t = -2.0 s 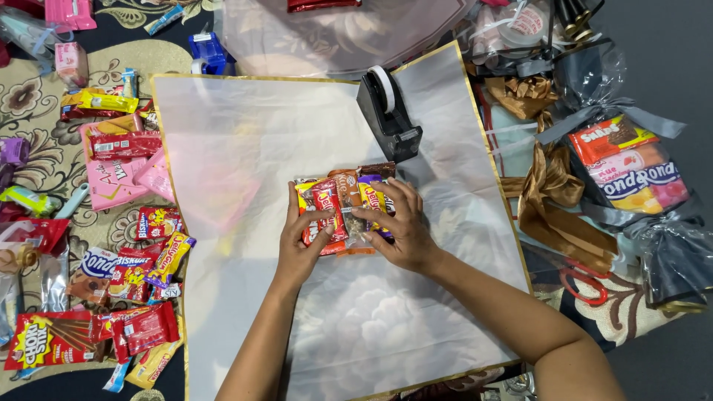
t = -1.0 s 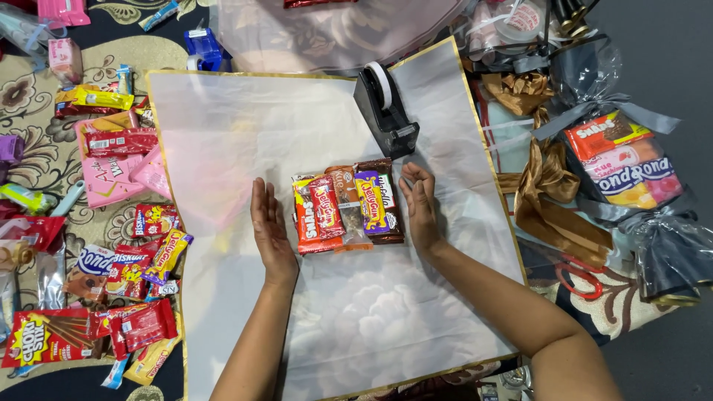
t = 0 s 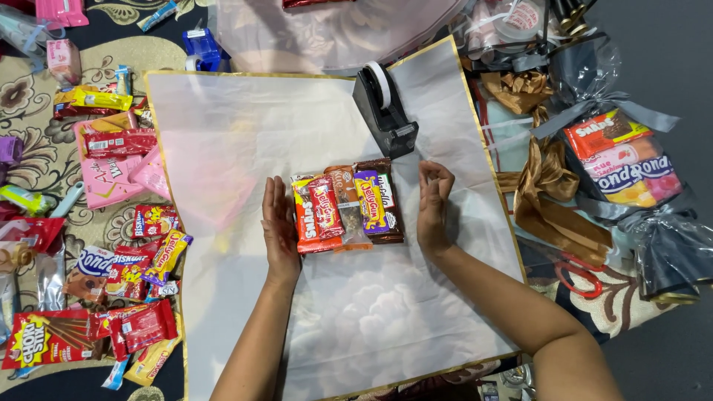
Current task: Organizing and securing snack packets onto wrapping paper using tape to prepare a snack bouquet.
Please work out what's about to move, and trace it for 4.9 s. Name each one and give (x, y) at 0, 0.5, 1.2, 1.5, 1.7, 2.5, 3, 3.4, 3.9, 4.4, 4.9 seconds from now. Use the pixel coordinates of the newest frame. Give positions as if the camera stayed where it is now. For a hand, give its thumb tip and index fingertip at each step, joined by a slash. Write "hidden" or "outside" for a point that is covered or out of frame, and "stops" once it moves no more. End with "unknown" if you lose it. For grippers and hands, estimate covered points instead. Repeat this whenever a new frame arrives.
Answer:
left hand: (263, 221)/(270, 179) (269, 220)/(274, 180) (285, 214)/(292, 216) (292, 217)/(296, 215) (293, 215)/(299, 214) (286, 219)/(291, 215) (286, 218)/(289, 207) (286, 204)/(284, 181) (287, 206)/(283, 181) (297, 225)/(277, 183) (331, 258)/(307, 198)
right hand: (436, 184)/(429, 166) (417, 195)/(409, 173) (394, 197)/(397, 207) (395, 200)/(394, 205) (394, 201)/(396, 199) (396, 198)/(394, 190) (398, 199)/(396, 189) (390, 255)/(390, 186) (391, 242)/(388, 182) (392, 248)/(387, 182) (394, 262)/(390, 184)

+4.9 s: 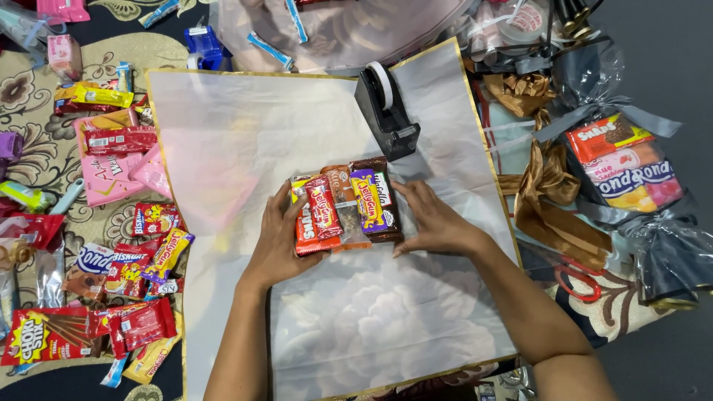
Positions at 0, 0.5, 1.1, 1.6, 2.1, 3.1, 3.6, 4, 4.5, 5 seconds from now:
strip of clear tape: hidden hidden hidden hidden hidden hidden (397, 110) (414, 134) (435, 183) (438, 195)
left hand: (332, 255)/(309, 194) (330, 250)/(309, 190) (322, 252)/(301, 193) (323, 243)/(314, 197) (343, 249)/(344, 218) (356, 220)/(363, 209) (390, 157)/(399, 150) (400, 159)/(414, 152) (402, 164)/(413, 158) (410, 147)/(406, 156)
right hand: (394, 260)/(392, 182) (397, 260)/(391, 181) (387, 222)/(390, 178) (377, 235)/(379, 190) (341, 240)/(335, 178) (420, 123)/(424, 124) (404, 116)/(406, 124) (428, 150)/(428, 162) (461, 213)/(457, 220) (468, 236)/(463, 245)

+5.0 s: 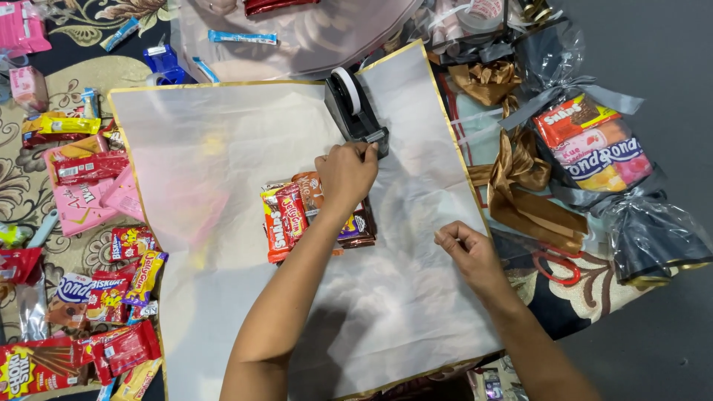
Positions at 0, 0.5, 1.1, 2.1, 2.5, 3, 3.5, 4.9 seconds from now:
strip of clear tape: (407, 193) (401, 193) (360, 203) (347, 203) (348, 205) (349, 206) (348, 207) (341, 206)
left hand: (375, 147)/(373, 156) (371, 152)/(370, 154) (345, 148)/(345, 152) (320, 127)/(338, 149) (344, 160)/(341, 155) (341, 165)/(340, 159) (339, 167)/(340, 162) (336, 171)/(325, 166)
right hand: (439, 231)/(436, 241) (425, 231)/(425, 240) (375, 260)/(374, 258) (355, 256)/(357, 249) (354, 255)/(356, 249) (354, 252)/(356, 248) (353, 249)/(358, 246) (338, 243)/(338, 227)

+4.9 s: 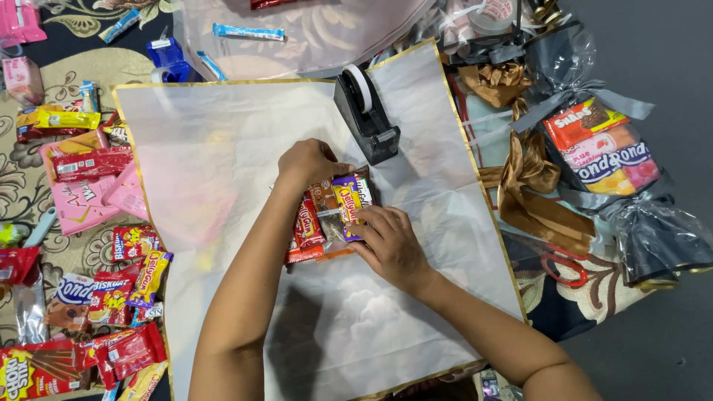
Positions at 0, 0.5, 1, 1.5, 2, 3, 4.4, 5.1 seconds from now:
strip of clear tape: hidden hidden hidden hidden hidden (371, 109) (416, 195) (409, 197)
left hand: (346, 171)/(333, 165) (348, 167)/(346, 171) (354, 164)/(346, 169) (349, 152)/(340, 166) (317, 165)/(313, 171) (380, 161)/(387, 158) (388, 151)/(385, 156) (381, 156)/(380, 156)
right hand: (349, 243)/(349, 228) (350, 243)/(348, 227) (349, 242)/(349, 226) (348, 243)/(347, 221) (345, 251)/(345, 239) (378, 120)/(385, 129) (441, 238)/(444, 255) (428, 238)/(427, 250)

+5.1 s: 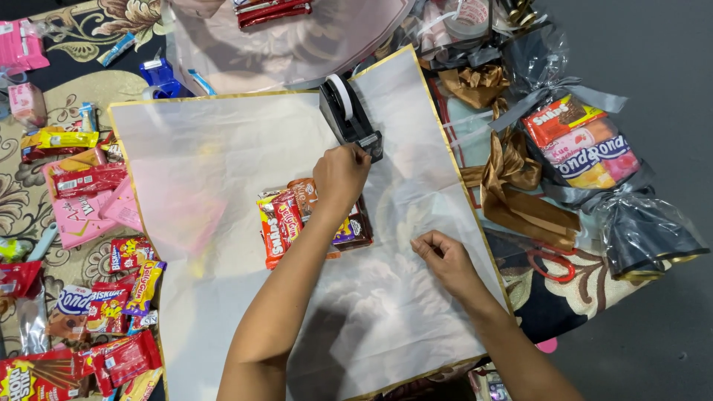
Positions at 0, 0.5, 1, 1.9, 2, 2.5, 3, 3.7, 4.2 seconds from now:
strip of clear tape: (392, 199) (363, 204) (322, 208) (310, 215) stops
left hand: (363, 161)/(363, 161) (339, 153)/(340, 153) (300, 156)/(302, 156) (286, 163)/(288, 163) (288, 164)/(290, 166) (293, 162)/(294, 166) (295, 164)/(297, 167) stops
right hand: (413, 239)/(412, 251) (384, 256)/(383, 258) (342, 268)/(342, 263) (330, 274)/(342, 264) (329, 274)/(342, 268) stops

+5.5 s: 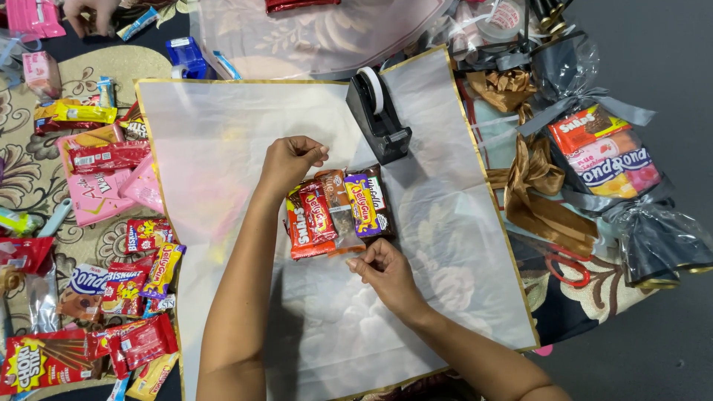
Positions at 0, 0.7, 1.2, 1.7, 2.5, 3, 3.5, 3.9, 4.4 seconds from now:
left hand: (327, 151)/(327, 153) (327, 163)/(326, 166) (329, 170)/(329, 170) (331, 171)/(331, 170) (332, 176)/(326, 174) (336, 178)/(337, 176) (353, 172)/(336, 178) (350, 173)/(345, 172) (328, 151)/(331, 137)
right hand: (350, 261)/(367, 263) (350, 259)/(365, 262) (347, 254)/(361, 258) (347, 252)/(364, 254) (347, 244)/(343, 232) stops

